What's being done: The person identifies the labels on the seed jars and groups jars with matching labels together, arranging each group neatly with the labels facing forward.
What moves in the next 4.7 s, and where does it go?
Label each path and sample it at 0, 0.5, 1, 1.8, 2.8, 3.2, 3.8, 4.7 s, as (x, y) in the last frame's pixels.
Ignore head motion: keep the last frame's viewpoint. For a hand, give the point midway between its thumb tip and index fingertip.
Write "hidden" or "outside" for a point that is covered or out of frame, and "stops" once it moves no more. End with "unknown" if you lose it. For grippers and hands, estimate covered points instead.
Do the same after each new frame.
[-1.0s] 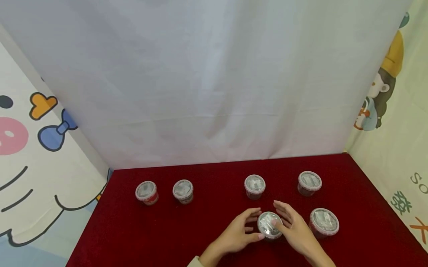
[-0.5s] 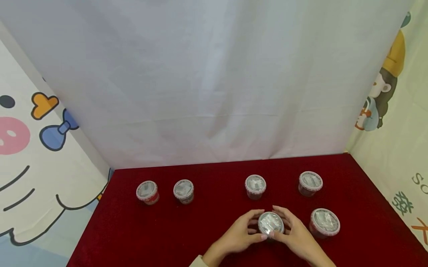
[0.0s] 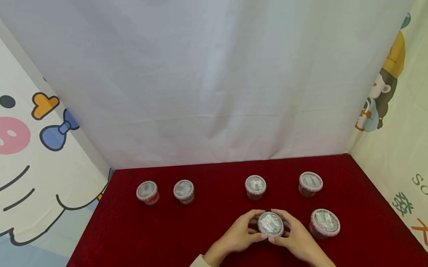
seed jar with teal label: (270, 225) (260, 220) (246, 211) (236, 209) (231, 208) stops
left hand: (261, 218) (251, 210) (238, 200) (229, 195) (224, 194) (222, 193) stops
right hand: (263, 219) (255, 211) (244, 199) (236, 193) (232, 193) (230, 192) stops

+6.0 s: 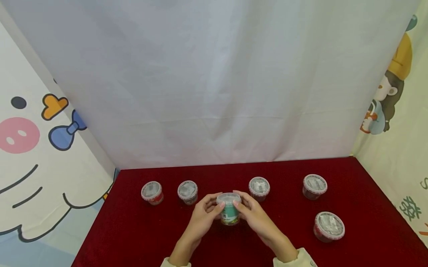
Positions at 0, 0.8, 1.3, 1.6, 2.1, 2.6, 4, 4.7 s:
seed jar with teal label: (229, 208) (226, 208) (223, 204) (220, 200) (218, 197) (216, 195) (210, 194) (210, 194)
left hand: (221, 194) (219, 194) (215, 193) (213, 192) (210, 190) (208, 190) (204, 193) (221, 199)
right hand: (229, 192) (227, 193) (223, 191) (221, 189) (219, 187) (217, 186) (216, 185) (229, 181)

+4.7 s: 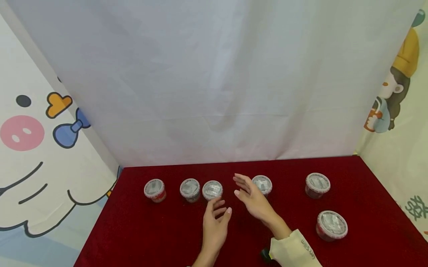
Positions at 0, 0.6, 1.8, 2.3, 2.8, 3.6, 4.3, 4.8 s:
seed jar with purple label: (263, 185) (263, 185) (263, 185) (263, 185) (261, 188) (259, 193) (252, 200) (249, 204)
left hand: (223, 198) (235, 192) (244, 184) (248, 184) (252, 184) (248, 186) (244, 189) (242, 191)
right hand: (231, 180) (251, 176) (264, 180) (263, 182) (260, 183) (257, 183) (251, 188) (248, 188)

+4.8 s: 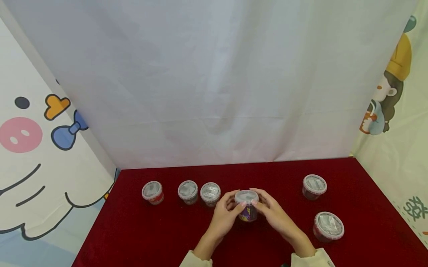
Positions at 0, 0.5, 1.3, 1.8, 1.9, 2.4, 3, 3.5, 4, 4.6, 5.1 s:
seed jar with purple label: (247, 205) (245, 207) (241, 208) (239, 209) (239, 209) (237, 210) (235, 210) (230, 213) (225, 218) (210, 225) (192, 230)
left hand: (239, 193) (237, 194) (233, 194) (232, 194) (232, 194) (228, 194) (226, 196) (223, 198) (217, 202) (203, 209) (187, 214)
right hand: (246, 190) (244, 191) (241, 191) (239, 192) (239, 192) (237, 193) (235, 194) (230, 197) (224, 201) (210, 209) (193, 214)

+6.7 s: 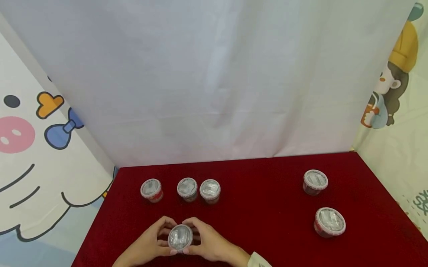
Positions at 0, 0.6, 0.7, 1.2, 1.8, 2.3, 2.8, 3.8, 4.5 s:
left hand: (178, 231) (182, 217) (185, 215) (213, 214) (243, 216) (259, 217) (270, 215) (298, 216) (306, 215)
right hand: (181, 231) (195, 219) (200, 216) (224, 205) (251, 200) (272, 199) (293, 197) (323, 204) (321, 211)

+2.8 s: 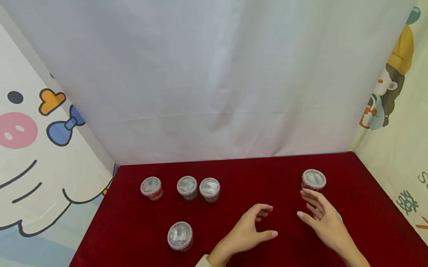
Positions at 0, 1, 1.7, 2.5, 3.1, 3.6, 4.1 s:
seed jar with red label: (327, 221) (327, 221) (327, 221) (320, 220) (291, 216) (271, 212) (261, 212)
left hand: (269, 214) (296, 215) (304, 213) (304, 216) (282, 208) (263, 202) (252, 198)
right hand: (292, 195) (321, 203) (319, 210) (312, 212) (284, 208) (268, 201) (259, 198)

